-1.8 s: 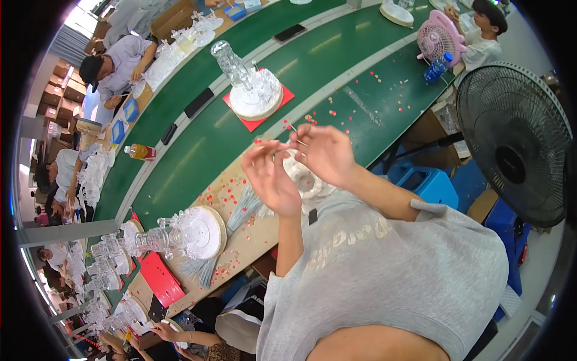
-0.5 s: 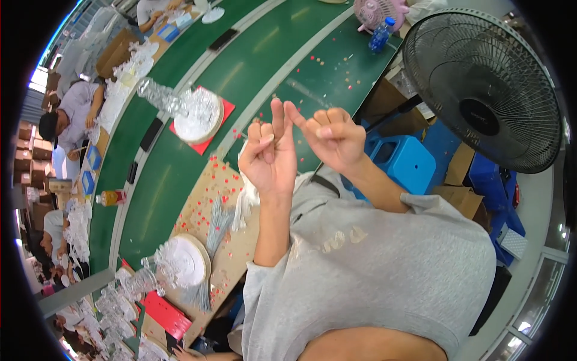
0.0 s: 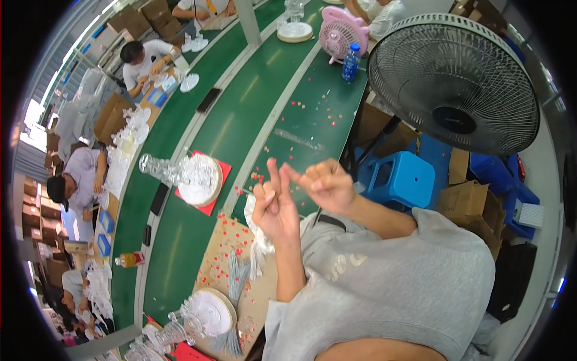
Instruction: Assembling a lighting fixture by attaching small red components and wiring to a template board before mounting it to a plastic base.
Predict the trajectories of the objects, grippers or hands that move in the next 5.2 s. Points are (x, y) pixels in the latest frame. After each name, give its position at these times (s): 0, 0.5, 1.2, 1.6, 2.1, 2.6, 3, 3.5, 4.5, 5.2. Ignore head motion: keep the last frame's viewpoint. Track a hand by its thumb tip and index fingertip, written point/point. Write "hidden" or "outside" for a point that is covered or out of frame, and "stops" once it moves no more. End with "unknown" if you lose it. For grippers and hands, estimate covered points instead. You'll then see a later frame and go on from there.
left hand: (268, 194)/(263, 206) (259, 205)/(257, 215) (263, 258)/(266, 260) (257, 273)/(248, 274) (258, 266)/(239, 269) (261, 265)/(242, 267) stops
right hand: (317, 186)/(335, 184) (282, 200)/(295, 199) (294, 218)/(301, 219) (315, 184)/(317, 176) (348, 154)/(341, 174) (349, 155)/(341, 174) (351, 159)/(340, 176) (349, 158)/(340, 175) (350, 162)/(344, 180) (351, 163)/(346, 180)

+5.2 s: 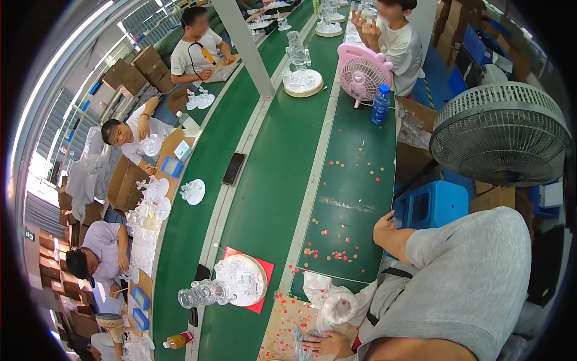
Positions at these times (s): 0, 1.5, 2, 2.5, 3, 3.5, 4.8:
left hand: (324, 332)/(305, 337) (320, 312)/(300, 313) (318, 318)/(297, 319) (330, 327)/(309, 331) (331, 330)/(308, 336) (336, 335)/(315, 342) outside
right hand: (392, 210)/(388, 227) (394, 209)/(388, 226) (398, 207)/(394, 224) (400, 220)/(401, 214) (335, 313)/(328, 314) (345, 315)/(339, 317) (453, 301)/(442, 304)

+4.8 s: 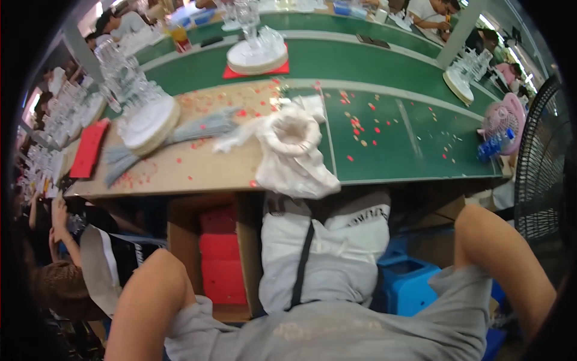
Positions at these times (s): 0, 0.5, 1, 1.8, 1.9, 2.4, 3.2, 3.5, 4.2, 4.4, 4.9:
left hand: (102, 336)/(94, 325) (79, 280)/(72, 258) (190, 59)/(205, 35) (295, 97)/(283, 105) (296, 97)/(286, 105) (295, 97)/(291, 101) (298, 99)/(296, 100) (307, 101)/(303, 101) stops
right hand: (447, 279)/(454, 227) (517, 221)/(533, 176) unknown

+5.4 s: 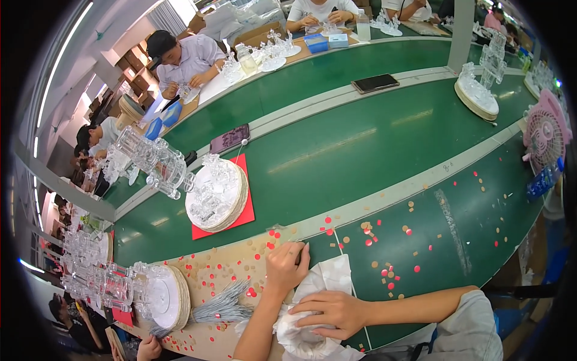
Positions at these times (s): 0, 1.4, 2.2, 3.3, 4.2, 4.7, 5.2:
left hand: (305, 245)/(303, 249) (307, 244)/(304, 250) (310, 244)/(306, 250) (313, 243)/(307, 250) (324, 232)/(318, 235) stops

